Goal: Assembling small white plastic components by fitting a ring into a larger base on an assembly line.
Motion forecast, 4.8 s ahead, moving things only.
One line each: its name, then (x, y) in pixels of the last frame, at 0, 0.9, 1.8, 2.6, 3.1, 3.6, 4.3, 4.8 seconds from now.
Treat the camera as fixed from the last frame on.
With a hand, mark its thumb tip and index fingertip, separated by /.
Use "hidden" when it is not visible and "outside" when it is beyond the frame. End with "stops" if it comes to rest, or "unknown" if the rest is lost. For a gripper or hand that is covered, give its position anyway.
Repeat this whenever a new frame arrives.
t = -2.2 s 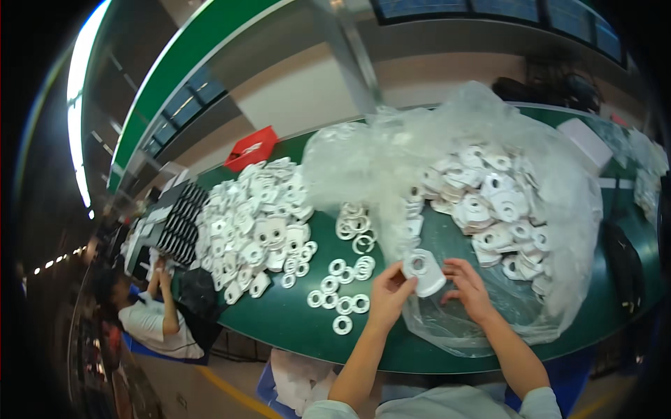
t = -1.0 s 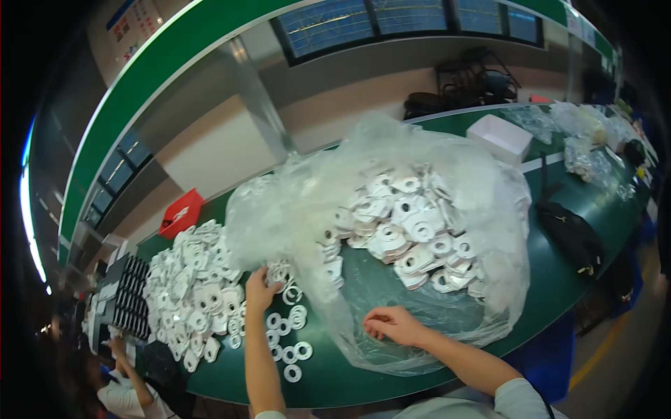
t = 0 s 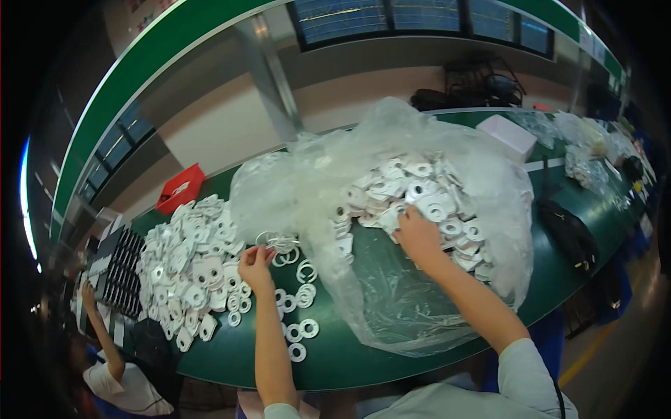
white plastic base plate: (393, 220) (377, 259) (375, 282) (371, 281) (371, 285) (368, 294) (367, 295) (376, 281)
thin white split ring: (265, 241) hidden hidden (301, 274) (276, 265) (343, 285) (357, 291) (367, 275)
flat white plastic washer: (307, 291) (302, 297) (374, 275) (366, 277) (367, 281) (367, 290) (366, 293) (374, 277)
left hand: (260, 248)/(258, 248) (300, 298)/(293, 289) (364, 286)/(368, 268) (295, 270)/(290, 268) (275, 265)/(273, 261) (341, 275)/(341, 273) (355, 282)/(354, 277) (352, 277)/(352, 267)
right hand: (396, 234)/(401, 220) (387, 269)/(381, 256) (380, 280)/(373, 281) (379, 280)/(373, 283) (379, 283)/(373, 285) (375, 290)/(368, 293) (370, 298)/(365, 295) (375, 284)/(374, 283)

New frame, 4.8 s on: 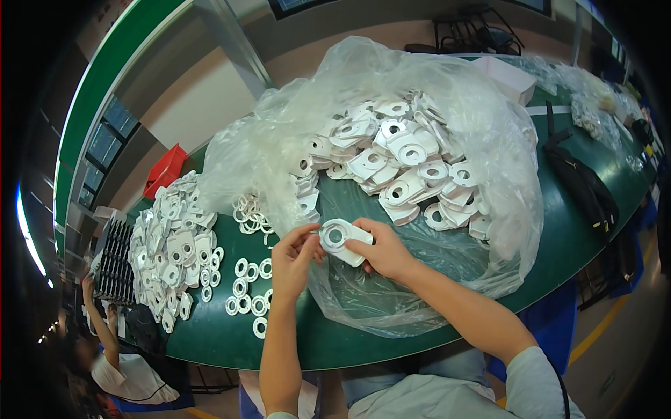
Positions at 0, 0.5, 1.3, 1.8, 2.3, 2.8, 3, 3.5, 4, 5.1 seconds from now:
white plastic base plate: (345, 241) (346, 250) (348, 245) (347, 260) (327, 263) (331, 266) (329, 267) (331, 263) (333, 259) (332, 257)
thin white split ring: (334, 235) (342, 239) (343, 234) (338, 252) (316, 258) (323, 261) (320, 262) (322, 258) (325, 253) (323, 249)
flat white plastic washer: (334, 236) (342, 241) (343, 236) (338, 253) (316, 258) (323, 261) (320, 262) (322, 259) (325, 253) (323, 249)
left hand: (317, 238)/(319, 225) (328, 247)/(329, 236) (327, 243)/(328, 231) (331, 246)/(330, 242) (316, 271)/(308, 245) (332, 263)/(317, 251) (327, 257)/(315, 250) (314, 254)/(317, 246) (328, 264)/(320, 244) (315, 257)/(313, 235)
right hand: (345, 244)/(345, 243) (341, 248)/(338, 245) (349, 232)/(342, 239) (343, 242)/(342, 256) (349, 240)/(339, 248) (341, 262)/(328, 255) (340, 262)/(328, 255) (341, 259)/(330, 250) (343, 254)/(331, 245) (340, 251)/(328, 243)

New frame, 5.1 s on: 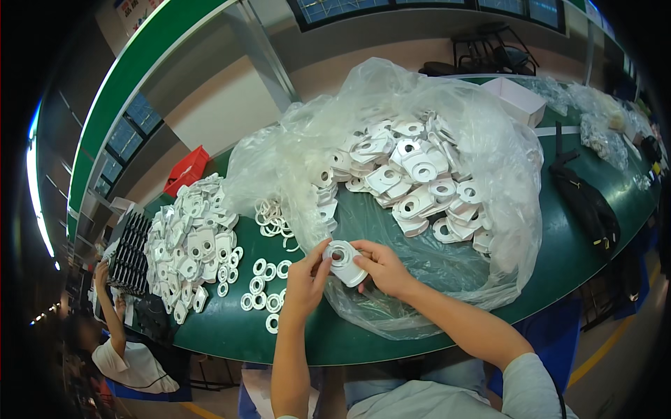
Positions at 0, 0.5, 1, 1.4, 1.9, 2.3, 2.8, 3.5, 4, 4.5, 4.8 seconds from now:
left hand: (330, 261)/(329, 241) (327, 249)/(332, 250) (344, 256)/(334, 240) (326, 253)/(326, 239) (329, 245)/(329, 244) (340, 254)/(330, 235) (329, 249)/(327, 250) (327, 254)/(325, 244) (348, 257)/(335, 244) (325, 253)/(324, 247) (333, 253)/(329, 253)

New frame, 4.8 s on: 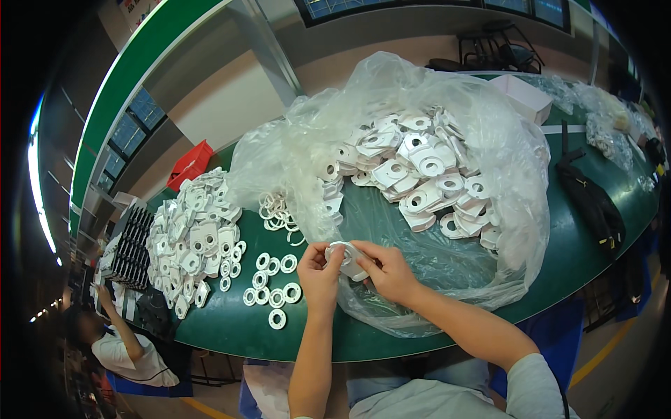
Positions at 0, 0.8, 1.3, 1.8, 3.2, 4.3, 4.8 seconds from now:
white plastic base plate: hidden hidden hidden hidden hidden (388, 173) (365, 170)
thin white split ring: (341, 253) (345, 247) (347, 244) (348, 248) (327, 248) hidden hidden
thin white split ring: (297, 237) (297, 237) (297, 237) (297, 237) (297, 237) hidden (277, 246)
flat white plastic washer: (341, 253) (345, 247) (347, 244) (348, 248) (327, 248) hidden hidden
left hand: (339, 247)/(334, 247) (334, 254)/(329, 237) (334, 251)/(336, 242) (349, 255)/(340, 239) (318, 252)/(317, 247) (304, 249)/(296, 247) (266, 247)/(266, 241)
right hand: (359, 259)/(350, 245) (362, 250)/(351, 239) (364, 247)/(355, 238) (358, 249)/(354, 243) (368, 255)/(360, 229) (382, 208)/(384, 198) (376, 183)/(371, 166)

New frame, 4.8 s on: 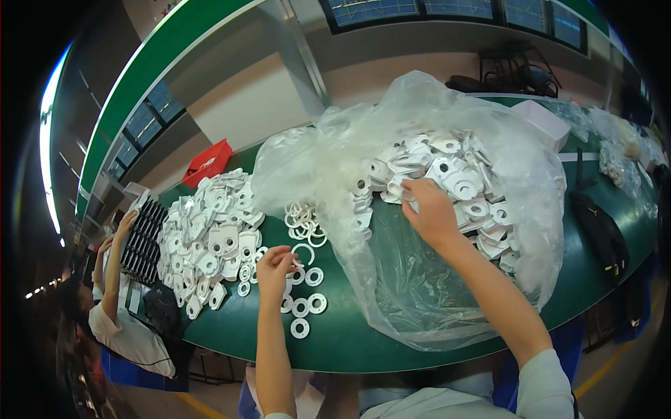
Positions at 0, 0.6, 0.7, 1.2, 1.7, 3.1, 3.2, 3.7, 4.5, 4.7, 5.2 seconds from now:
white plastic base plate: (401, 188) (389, 256) (389, 257) (387, 257) (382, 265) (385, 268) (386, 268) (397, 256) (395, 261) stops
thin white split ring: (302, 255) (315, 249) (315, 249) (315, 249) (315, 249) (378, 270) (380, 270) (389, 256) (386, 263) stops
flat white plastic washer: (313, 277) (314, 266) (323, 257) (382, 257) (375, 267) (381, 270) (382, 270) (392, 256) (390, 263) stops
left hand: (291, 254)/(290, 248) (312, 276)/(310, 269) (320, 273)/(319, 265) (367, 281)/(379, 268) (314, 251)/(301, 243) (368, 289)/(376, 257) (368, 289)/(378, 258) (380, 276)/(375, 246) (384, 277)/(388, 246) (383, 280)/(383, 249) (385, 280)/(381, 250)
right hand: (409, 201)/(406, 184) (401, 258)/(398, 245) (400, 259)/(398, 246) (398, 259)/(395, 246) (395, 265)/(392, 254) (391, 269)/(388, 255) (389, 269)/(387, 255) (392, 259)/(395, 249) (391, 263)/(395, 252) (389, 258)/(390, 253) (392, 251)/(388, 251)

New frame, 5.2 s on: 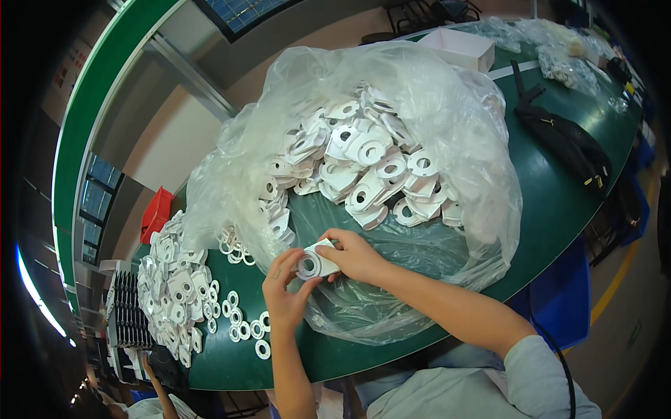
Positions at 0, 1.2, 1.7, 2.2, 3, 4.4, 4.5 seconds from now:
white plastic base plate: (317, 261) (316, 256) (318, 254) (315, 262) (316, 266) (319, 273) (318, 275)
left hand: (320, 280)/(303, 252) (313, 276)/(294, 247) (307, 272)/(292, 246) (297, 269)/(288, 251) (296, 268)/(295, 258) (313, 281)/(303, 257) (315, 279)/(304, 257)
right hand: (316, 248)/(316, 248) (316, 259)/(317, 247) (318, 255)/(320, 244) (316, 270)/(310, 261) (313, 273)/(309, 265) (317, 245)/(312, 269) (314, 251)/(311, 272)

